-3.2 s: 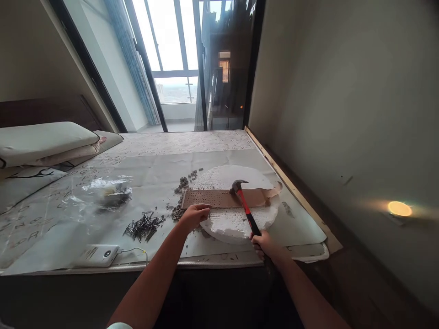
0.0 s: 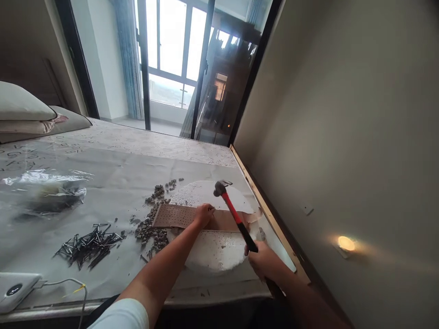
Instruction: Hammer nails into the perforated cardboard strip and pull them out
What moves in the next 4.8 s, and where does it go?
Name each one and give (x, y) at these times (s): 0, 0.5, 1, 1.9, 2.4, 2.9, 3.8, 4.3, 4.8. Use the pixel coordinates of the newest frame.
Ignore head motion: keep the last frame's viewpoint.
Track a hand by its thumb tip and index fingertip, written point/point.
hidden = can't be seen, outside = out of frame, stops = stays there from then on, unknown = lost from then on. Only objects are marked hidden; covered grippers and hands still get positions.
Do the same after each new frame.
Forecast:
claw hammer with red and black handle: (241, 227) (237, 237) (235, 240) (235, 253) (235, 250) (244, 245) (249, 244) (247, 243) (245, 244)
left hand: (215, 210)/(215, 212) (209, 209)/(210, 204) (200, 204)/(202, 200) (149, 265)/(148, 259) (149, 253)/(146, 247) (192, 224)/(191, 216) (218, 208)/(218, 200) stops
right hand: (247, 261)/(247, 256) (244, 264)/(246, 259) (240, 269)/(241, 264) (235, 282)/(234, 277) (234, 280)/(235, 276) (243, 274)/(240, 269) (251, 273)/(246, 266) stops

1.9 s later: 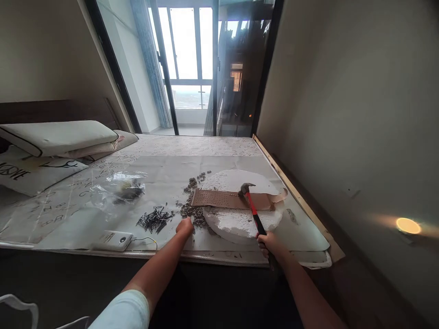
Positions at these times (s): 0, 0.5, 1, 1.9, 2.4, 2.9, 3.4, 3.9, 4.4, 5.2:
claw hammer with red and black handle: (257, 219) (257, 217) (264, 212) (268, 212) (267, 211) (265, 212) (259, 203) (266, 197) (258, 206) (261, 209)
left hand: (192, 229)/(191, 226) (191, 221)/(188, 217) (218, 197)/(217, 193) (240, 187)/(240, 180) (240, 187)/(239, 181) (239, 189)/(240, 181) (238, 191)/(238, 181) (238, 191)/(236, 179) (237, 192)/(235, 178) (229, 188)/(233, 181)
right hand: (257, 240)/(257, 237) (257, 238)/(257, 235) (263, 233)/(261, 230) (271, 232)/(267, 229) (269, 233)/(266, 229) (269, 234)/(266, 231) (269, 225)/(266, 220) (270, 221)/(269, 217) (267, 225)/(266, 221) (265, 232)/(264, 230)

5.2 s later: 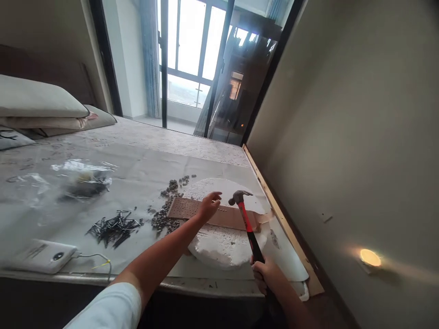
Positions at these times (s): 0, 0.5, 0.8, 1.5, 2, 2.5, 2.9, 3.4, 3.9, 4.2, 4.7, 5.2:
claw hammer with red and black handle: (251, 236) (251, 255) (251, 253) (252, 255) (254, 256) (254, 254) (254, 256) (256, 254) (260, 247) (265, 248) stops
small metal nail: hidden hidden hidden hidden hidden hidden hidden hidden (210, 215) (232, 203) stops
left hand: (216, 203)/(222, 196) (171, 245)/(176, 246) (173, 226)/(171, 215) (185, 220)/(178, 205) (165, 247)/(163, 243) (169, 226)/(165, 223) unknown
right hand: (253, 266)/(252, 262) (250, 281)/(247, 276) (249, 282)/(247, 276) (252, 281)/(249, 276) (253, 284)/(251, 278) (254, 283)/(251, 276) (254, 284)/(252, 277) (255, 281)/(252, 274) (260, 278)/(256, 270) (265, 276)/(261, 269) stops

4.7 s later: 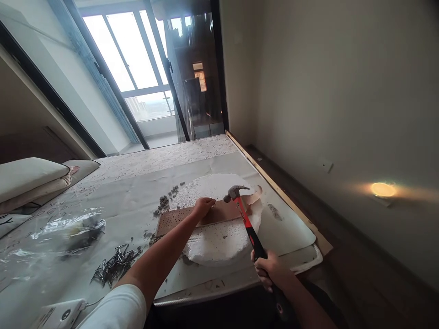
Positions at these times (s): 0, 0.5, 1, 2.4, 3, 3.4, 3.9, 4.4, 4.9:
claw hammer with red and black handle: (252, 235) (251, 236) (248, 237) hidden (236, 220) (232, 225) (233, 240) (238, 246) (239, 242)

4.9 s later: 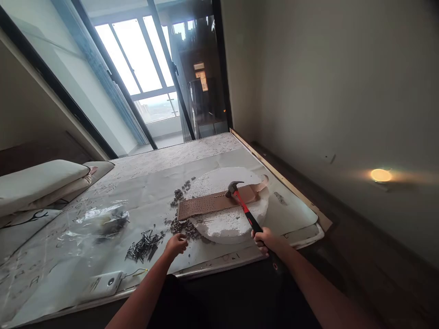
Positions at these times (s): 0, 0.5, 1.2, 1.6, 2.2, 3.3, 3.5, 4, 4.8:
claw hammer with red and black handle: (250, 218) (253, 209) (260, 209) (260, 210) (257, 210) (249, 198) (249, 201) (251, 197) (252, 204)
small metal nail: (187, 239) (209, 205) (230, 187) (230, 187) (230, 189) (227, 192) (228, 193) (227, 192) hidden
left hand: (188, 242)/(188, 239) (207, 202)/(205, 204) (230, 187)/(228, 191) (230, 187)/(228, 192) (229, 189)/(228, 192) (229, 192)/(229, 195) (229, 192)/(229, 195) (227, 192)/(228, 193) (201, 211)/(202, 207)
right hand: (255, 240)/(253, 236) (259, 232)/(257, 228) (265, 227)/(263, 223) (265, 227)/(263, 223) (263, 230)/(261, 227) (257, 220)/(255, 216) (257, 222)/(254, 218) (256, 220)/(255, 216) (258, 225)/(258, 223)

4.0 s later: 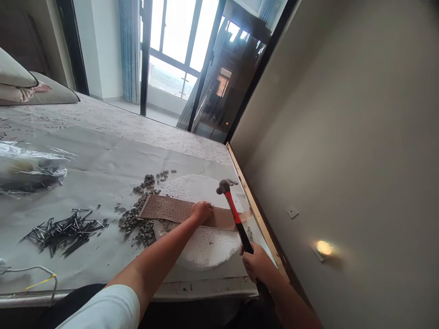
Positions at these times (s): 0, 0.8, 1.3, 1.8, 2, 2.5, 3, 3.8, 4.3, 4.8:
claw hammer with red and black handle: (240, 228) (236, 235) (211, 255) (176, 278) (176, 276) (175, 278) (178, 274) stops
left hand: (212, 209)/(212, 210) (184, 222)/(187, 218) (144, 219)/(140, 218) (133, 218)/(133, 217) (142, 219)/(142, 219) (166, 220)/(162, 227) (181, 222)/(184, 225) (188, 236)/(191, 239) (188, 237)/(190, 240) (184, 236)/(189, 240)
right hand: (242, 261)/(241, 255) (239, 266)/(239, 263) (246, 277)/(238, 271) (204, 291)/(197, 287) (196, 293)/(194, 280) (196, 286)/(193, 277) (211, 225)/(209, 221) (215, 213)/(212, 213) (213, 213)/(212, 210) (212, 215)/(208, 213)

